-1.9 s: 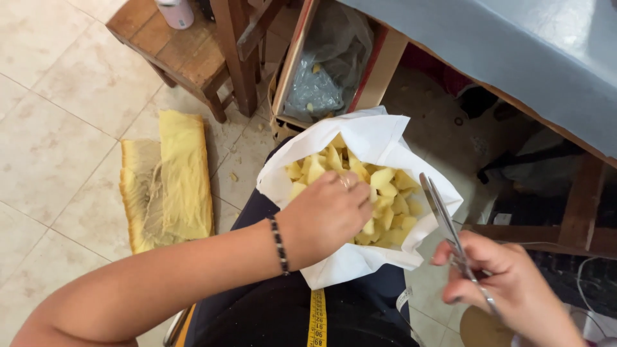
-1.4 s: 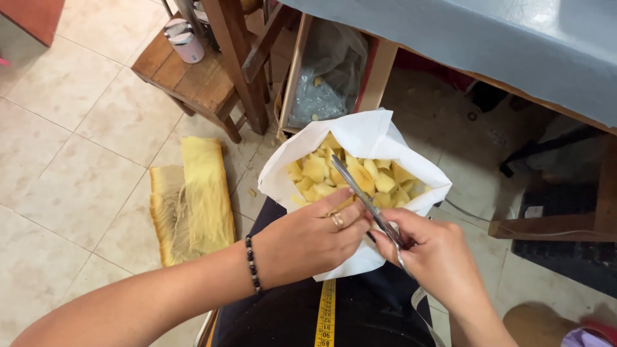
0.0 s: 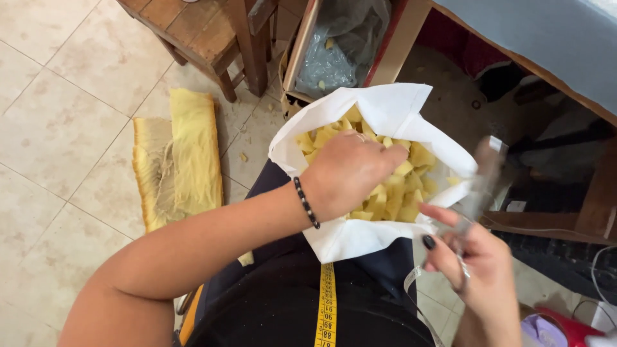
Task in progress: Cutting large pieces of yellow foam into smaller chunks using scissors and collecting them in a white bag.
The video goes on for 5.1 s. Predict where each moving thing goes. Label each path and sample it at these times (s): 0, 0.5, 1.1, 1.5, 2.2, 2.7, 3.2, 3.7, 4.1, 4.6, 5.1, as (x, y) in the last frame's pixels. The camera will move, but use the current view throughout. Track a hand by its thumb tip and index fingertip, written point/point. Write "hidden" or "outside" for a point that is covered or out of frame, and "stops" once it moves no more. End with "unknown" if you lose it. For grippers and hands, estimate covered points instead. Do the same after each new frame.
metal scissors: (472, 207) (510, 246) (400, 243) (398, 247) (383, 242) (410, 236) (478, 274) (440, 228) (409, 173) (442, 168) (467, 187)
white fabric bag: (371, 169) (371, 169) (371, 169) (371, 169) (371, 169) (371, 169) (371, 169) (371, 169) (371, 169) (367, 176) (364, 179)
left hand: (384, 172)/(389, 169) (385, 177)/(393, 188) (364, 199)/(369, 203) (374, 184)/(396, 181) (370, 127)/(379, 156) (391, 208)/(408, 205) (378, 187)/(388, 172) (363, 142)/(386, 127) (339, 171)/(380, 137) (241, 266)/(258, 255) (378, 206)/(404, 185)
right hand: (430, 243)/(432, 247) (456, 276)/(456, 258) (410, 273)/(388, 283) (402, 261)/(383, 275) (390, 257)/(377, 279) (456, 255)/(423, 288) (502, 325)/(479, 336) (409, 269)/(423, 238) (373, 201)/(385, 191) (421, 197)/(424, 191) (439, 226)/(423, 197)

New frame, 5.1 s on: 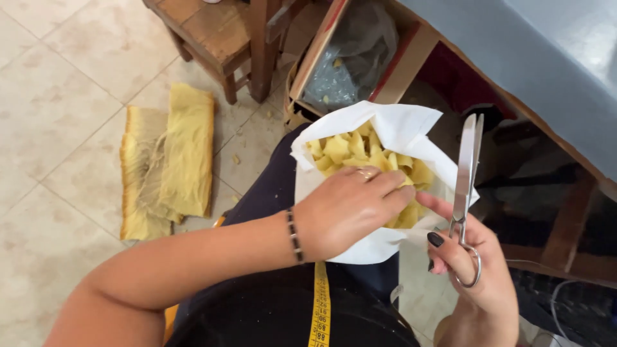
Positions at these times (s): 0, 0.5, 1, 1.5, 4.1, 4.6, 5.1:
metal scissors: (462, 202) (504, 218) hidden hidden hidden hidden (500, 215)
white fabric bag: (378, 178) (378, 178) (399, 167) (453, 184) stops
large yellow foam sheet: (188, 150) (188, 150) (188, 150) (188, 150) (190, 127) (186, 134) (249, 172)
left hand: (382, 211)/(408, 194) (407, 204)/(382, 205) (303, 223)/(310, 207) (192, 163)/(183, 152) (223, 178)/(225, 171) (182, 141)/(181, 136) (201, 125)/(219, 126)
right hand: (434, 236)/(420, 209) (463, 247)/(445, 224) (466, 172)/(447, 167) (428, 151)/(409, 152) unknown

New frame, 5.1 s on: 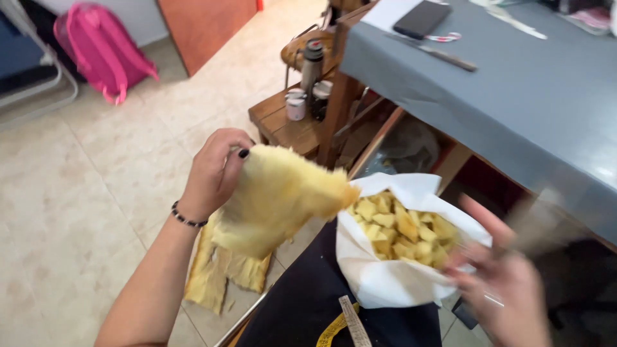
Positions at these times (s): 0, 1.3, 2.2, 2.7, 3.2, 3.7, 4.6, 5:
metal scissors: (501, 246) (459, 256) (454, 275) (435, 263) (449, 266) (454, 268) (492, 282) (459, 279)
large yellow foam sheet: (275, 198) (331, 226) (326, 218) (332, 227) (335, 220) (361, 229) (344, 222) (359, 228)
left hand: (233, 149)/(249, 150) (352, 159)/(326, 162) (348, 155)/(320, 161) (366, 164)/(334, 165) (366, 164)/(339, 167) (390, 180)/(359, 175) (386, 174)/(356, 172) (401, 184)/(369, 177)
right hand: (457, 276)/(473, 209) (464, 298)/(432, 286) (467, 308)/(430, 308) (427, 286)/(422, 307) (458, 301)/(452, 320) (455, 295)/(442, 299) (496, 316)/(481, 325) (461, 310)/(463, 321)

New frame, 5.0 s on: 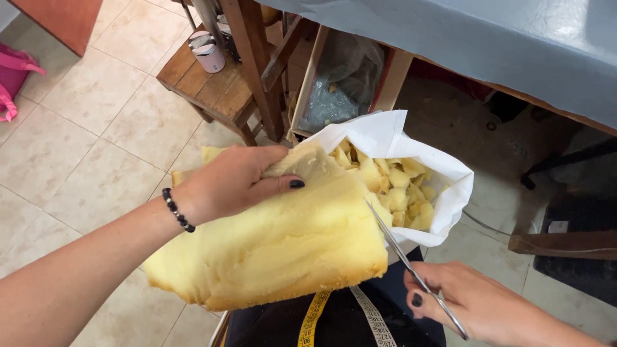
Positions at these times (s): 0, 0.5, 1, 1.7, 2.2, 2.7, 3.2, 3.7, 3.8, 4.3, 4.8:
metal scissors: (405, 260) (399, 241) (428, 242) (404, 232) (408, 253) (402, 246) (403, 239) (409, 236) (401, 238) (397, 241) (431, 245)
large yellow foam sheet: (275, 236) (274, 243) (303, 248) (294, 267) (308, 274) (294, 261) (298, 266) (299, 265) (297, 263) (292, 264) (305, 260)
left hand: (301, 183)/(275, 185) (306, 188)/(289, 185) (338, 192)/(336, 184) (348, 220)/(333, 210) (342, 227)/(347, 218) (343, 211)/(314, 200) (333, 213)/(313, 211) (334, 209)/(325, 207) (336, 210)/(325, 207) (338, 210)/(326, 208) (329, 225)/(332, 190)
right hand: (405, 292)/(423, 304) (394, 268)/(410, 291) (425, 278)/(444, 274) (411, 263)/(425, 281) (413, 300)/(417, 274) (397, 271)/(408, 288) (410, 277)/(429, 295) (406, 286)/(439, 261) (396, 282)/(428, 260) (398, 269)/(412, 284) (432, 284)/(448, 288)

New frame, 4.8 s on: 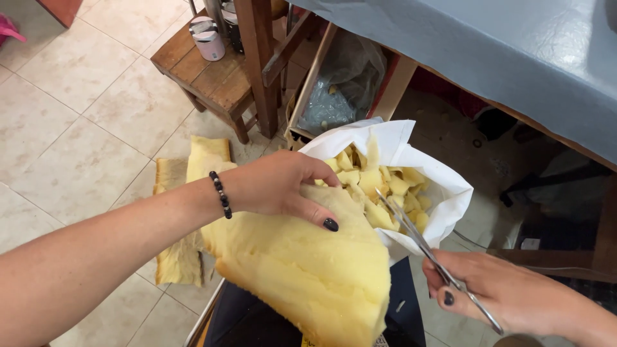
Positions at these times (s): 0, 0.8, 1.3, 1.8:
metal scissors: (428, 253) (394, 260) (405, 270) (397, 249)
large yellow foam sheet: (304, 258) (289, 244) (295, 250) (292, 248)
left hand: (333, 225)/(335, 190) (337, 201)/(304, 194) (340, 205)/(329, 194) (334, 203)/(299, 189)
right hand: (429, 291)/(440, 296) (391, 282)/(395, 302) (395, 275)/(405, 309) (399, 273)/(425, 312)

